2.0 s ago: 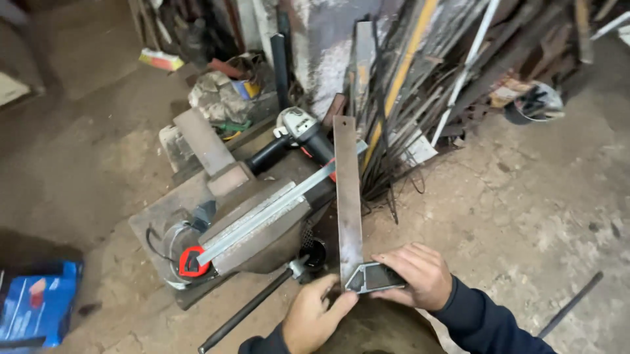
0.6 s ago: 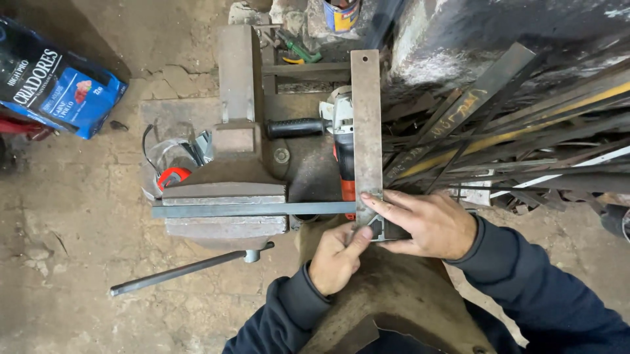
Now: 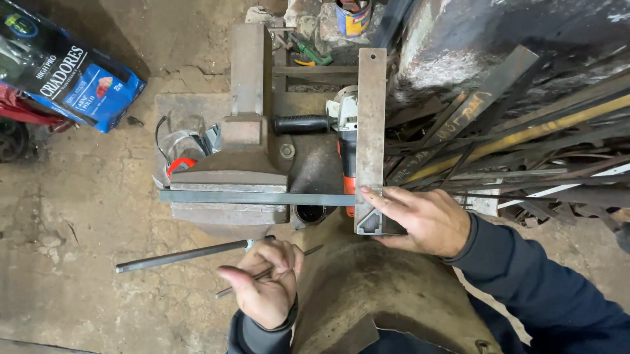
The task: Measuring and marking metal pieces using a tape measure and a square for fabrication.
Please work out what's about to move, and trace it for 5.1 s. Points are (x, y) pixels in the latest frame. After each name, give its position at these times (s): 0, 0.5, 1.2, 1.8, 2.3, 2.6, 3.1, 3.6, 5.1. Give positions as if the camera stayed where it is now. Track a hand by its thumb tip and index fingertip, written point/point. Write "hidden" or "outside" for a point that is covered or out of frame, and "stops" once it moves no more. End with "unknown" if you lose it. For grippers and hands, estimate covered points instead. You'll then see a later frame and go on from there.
steel try square: (371, 155) (372, 152) (372, 150) (373, 148) (369, 151) (358, 153) (314, 142) (315, 143) (309, 139)
thin metal scriber: (268, 271) (265, 273) (305, 255) (322, 264) (316, 266) (294, 272) (265, 270) (256, 270) (261, 238)
left hand: (215, 274)/(279, 269) (197, 295)/(273, 273) (261, 276)/(325, 245) (301, 256)/(342, 261) (321, 235)/(342, 258) (288, 251)/(312, 270) (259, 253)/(287, 272) (244, 257)/(273, 275) (247, 226)/(278, 243)
right hand: (386, 242)/(364, 187) (386, 245)/(366, 187) (385, 244)/(366, 188) (383, 244)/(364, 190) (381, 242)/(362, 188) (374, 241)/(356, 188) (335, 234)/(318, 181) (341, 238)/(317, 182) (338, 233)/(312, 180)

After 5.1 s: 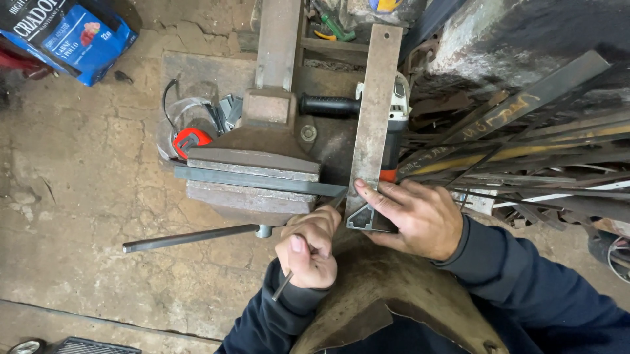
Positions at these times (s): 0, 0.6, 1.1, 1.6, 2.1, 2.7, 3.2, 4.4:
steel try square: (370, 141) (374, 145) outside (164, 118) (168, 99) stops
thin metal scriber: (307, 248) (94, 294) outside (151, 176) (151, 147) (149, 151) (163, 145) (86, 152)
flat grey steel bar: (300, 186) (300, 186) (300, 186) (300, 186) (300, 186) (298, 162) (297, 168) (199, 156)
steel vise handle rod: (199, 236) (199, 236) (199, 236) (199, 236) (200, 222) (224, 211) (314, 235) (343, 210)
left hand: (296, 235)/(321, 252) (343, 276)/(322, 240) outside (148, 150)/(156, 154) (167, 160)/(183, 155) (178, 158)/(166, 170) (185, 155)/(184, 169) (104, 143)/(106, 157)
right hand: (375, 240)/(356, 182) (358, 252)/(352, 215) (262, 324)/(267, 302) (175, 279)/(176, 268) (164, 247)/(172, 199) (108, 253)/(126, 223) (288, 241)/(302, 241) (336, 207)/(332, 206)

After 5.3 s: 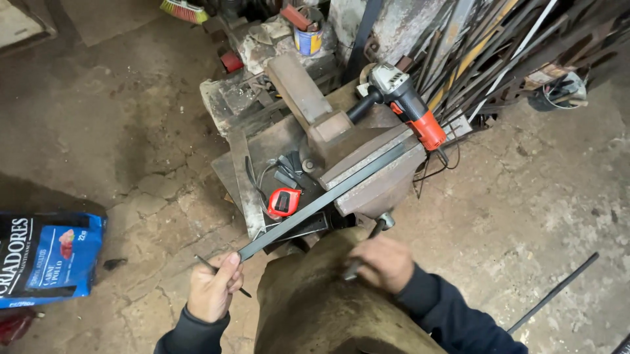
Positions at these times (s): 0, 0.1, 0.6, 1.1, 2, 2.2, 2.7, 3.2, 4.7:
steel try square: (248, 194) (248, 194) (248, 194) (248, 194) (248, 194) (254, 199) (235, 278) (198, 311) (292, 187)
thin metal scriber: (222, 276) (222, 276) (222, 276) (220, 283) (243, 246) (241, 257) outside outside hidden
steel vise handle rod: (366, 248) (366, 245) (405, 207) (365, 231) (368, 235) (368, 239) (374, 244) (368, 239) (368, 239)
left hand: (233, 258)/(237, 270) (232, 258)/(237, 269) (232, 258)/(237, 269) (230, 263)/(236, 275) (264, 245)/(261, 248) (261, 249)/(262, 247) (258, 330)/(257, 320) outside (339, 277)/(319, 243)
right hand: (351, 262)/(354, 253) (348, 265)/(347, 255) (431, 188)/(437, 175) (319, 291)/(312, 274) (312, 293)/(311, 272) (319, 290)/(318, 276) (329, 320)/(325, 309) (293, 344)/(266, 319) (393, 258)/(387, 252)

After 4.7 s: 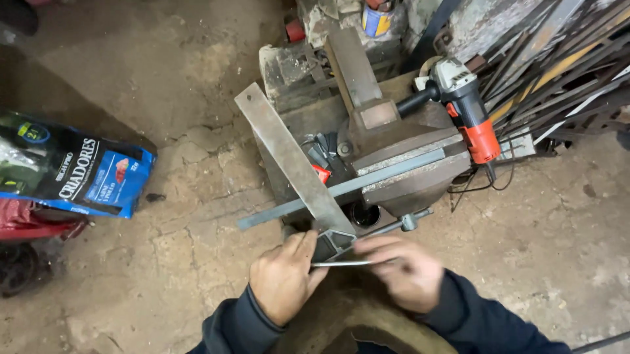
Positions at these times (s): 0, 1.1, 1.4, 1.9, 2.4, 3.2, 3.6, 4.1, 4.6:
steel try square: (298, 172) (309, 148) (313, 154) (316, 151) stops
thin metal scriber: hidden hidden (392, 263) (427, 267) (433, 277) (414, 270) (412, 268) (392, 240) (390, 230)
left hand: (327, 271)/(315, 232) (326, 238)/(331, 202) (326, 239)/(334, 203) (329, 236)/(336, 201) stops
right hand: (382, 266)/(377, 259) (372, 243)/(361, 241) (420, 236)/(400, 254) (423, 248)/(415, 275) (454, 280)/(431, 296) (437, 293)/(414, 296) (435, 292)/(413, 294) (416, 253)/(392, 266) (413, 232)/(394, 253)

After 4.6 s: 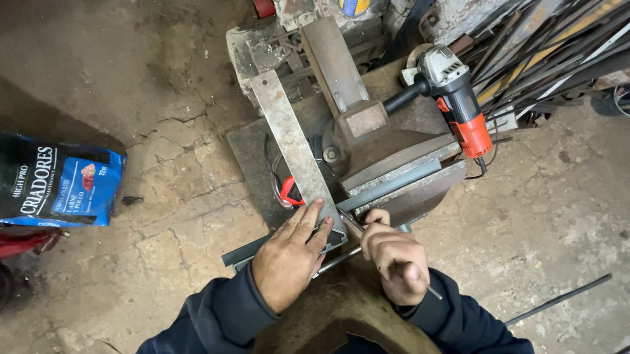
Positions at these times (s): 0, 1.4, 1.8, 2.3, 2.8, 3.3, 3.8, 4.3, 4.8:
steel try square: (301, 164) (268, 182) (264, 185) stops
thin metal scriber: (389, 253) (403, 281) (391, 290) (380, 300) (379, 301) (359, 289) (345, 278) (343, 278) (354, 279)
left hand: (322, 253)/(329, 218) (285, 273)/(293, 235) (284, 275)/(289, 239) (283, 274)/(289, 239) stops
right hand: (416, 261)/(393, 273) (405, 274)/(407, 294) (391, 288)/(396, 300) (381, 298)/(388, 311) (378, 299)/(384, 311) (369, 301)/(362, 305) (357, 288)/(351, 292) (352, 284)/(351, 292) (355, 283)/(354, 290)

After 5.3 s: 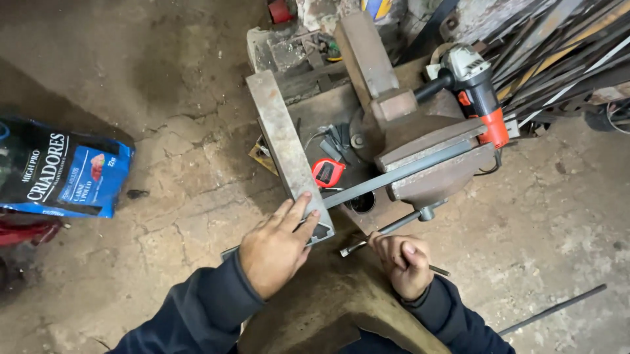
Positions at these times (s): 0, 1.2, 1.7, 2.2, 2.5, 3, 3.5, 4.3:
steel try square: (290, 161) (275, 171) (276, 170) (278, 170) (278, 171) (278, 170) (281, 169) (241, 207)
thin metal scriber: (402, 256) (387, 272) (387, 273) (381, 269) (361, 256) (362, 250) (366, 250) hidden
left hand: (306, 249)/(315, 213) (292, 253)/(300, 220) (293, 255)/(301, 220) (293, 256)/(301, 220) (294, 256)/(301, 220) (295, 253)/(304, 221) (297, 248)/(305, 218) (320, 306)/(318, 275)
right hand: (408, 247)/(404, 267) (390, 266)/(390, 282) (388, 267)/(389, 283) (393, 270)/(388, 284) (375, 262)/(368, 271) (374, 249)/(365, 264) (369, 246)/(366, 263) (297, 281)/(295, 269)

